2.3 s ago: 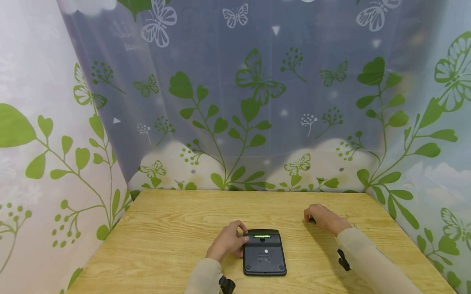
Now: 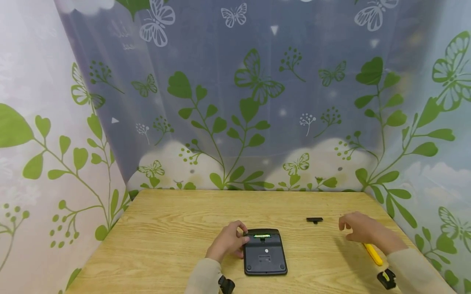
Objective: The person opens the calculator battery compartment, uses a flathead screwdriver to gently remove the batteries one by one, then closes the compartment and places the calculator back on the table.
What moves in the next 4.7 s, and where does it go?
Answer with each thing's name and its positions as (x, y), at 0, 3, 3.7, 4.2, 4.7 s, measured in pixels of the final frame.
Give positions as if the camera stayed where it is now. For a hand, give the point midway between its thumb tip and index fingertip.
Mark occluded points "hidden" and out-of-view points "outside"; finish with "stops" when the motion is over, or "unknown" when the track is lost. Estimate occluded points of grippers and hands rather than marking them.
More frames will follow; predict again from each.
yellow-handled screwdriver: (370, 250) (362, 244) (352, 242) (347, 243) (344, 243)
right hand: (338, 230) (356, 237) (345, 236) (340, 238) (338, 237)

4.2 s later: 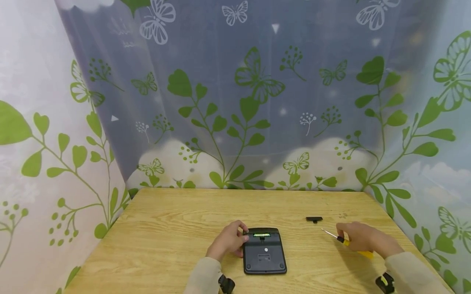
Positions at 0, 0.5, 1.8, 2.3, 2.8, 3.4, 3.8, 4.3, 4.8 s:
yellow-handled screwdriver: (347, 243) (344, 242) (334, 240) (331, 240) (327, 237) (318, 232) (313, 229) (307, 227) (300, 226)
right hand: (340, 237) (337, 237) (328, 237) (324, 236) (320, 233) (313, 228) (308, 226) (302, 224) (297, 224)

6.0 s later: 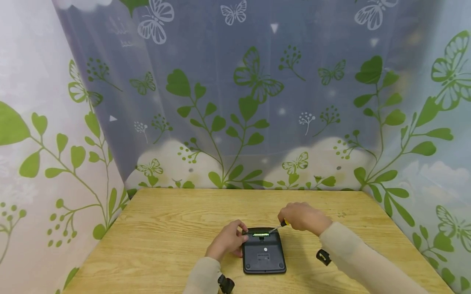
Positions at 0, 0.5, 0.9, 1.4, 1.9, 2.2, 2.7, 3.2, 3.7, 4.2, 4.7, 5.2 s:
yellow-handled screwdriver: (286, 222) (284, 223) (279, 223) (276, 225) (277, 225) (279, 224) (282, 224) (285, 225) stops
right hand: (286, 221) (283, 222) (282, 219) (276, 218) (279, 218) (282, 221) (283, 222) stops

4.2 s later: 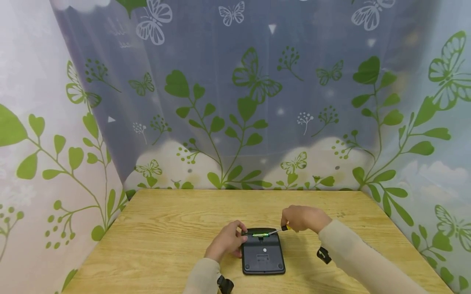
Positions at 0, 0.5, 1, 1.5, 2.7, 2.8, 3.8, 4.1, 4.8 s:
yellow-handled screwdriver: (286, 227) (286, 228) (286, 228) (284, 227) (277, 226) (275, 227) (283, 224) stops
right hand: (285, 224) (285, 225) (284, 225) (285, 225) (277, 220) (276, 220) (283, 221) stops

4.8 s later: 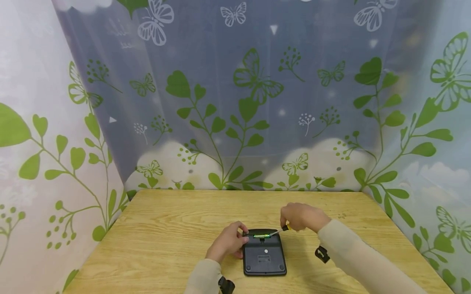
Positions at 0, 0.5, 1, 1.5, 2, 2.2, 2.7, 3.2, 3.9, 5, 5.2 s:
yellow-handled screwdriver: (286, 227) (281, 225) (278, 225) (275, 227) (275, 227) (276, 225) (280, 224) (284, 225) (287, 229) (279, 228) (277, 228)
right hand: (285, 223) (283, 220) (277, 218) (274, 219) (275, 219) (276, 220) (281, 220) (284, 222) (284, 225) (280, 222) (278, 220)

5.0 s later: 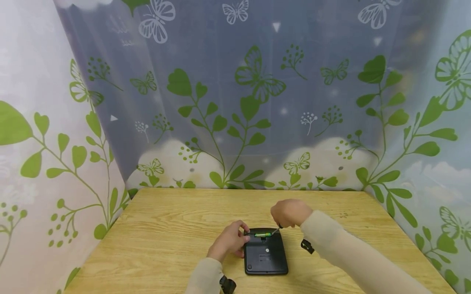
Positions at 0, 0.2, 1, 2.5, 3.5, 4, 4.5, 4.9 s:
yellow-handled screwdriver: (280, 227) (279, 228) (280, 227) (287, 228) (289, 229) (289, 229) (291, 231) (292, 232)
right hand: (282, 222) (280, 220) (281, 220) (287, 224) (287, 226) (287, 225) (289, 227) (289, 229)

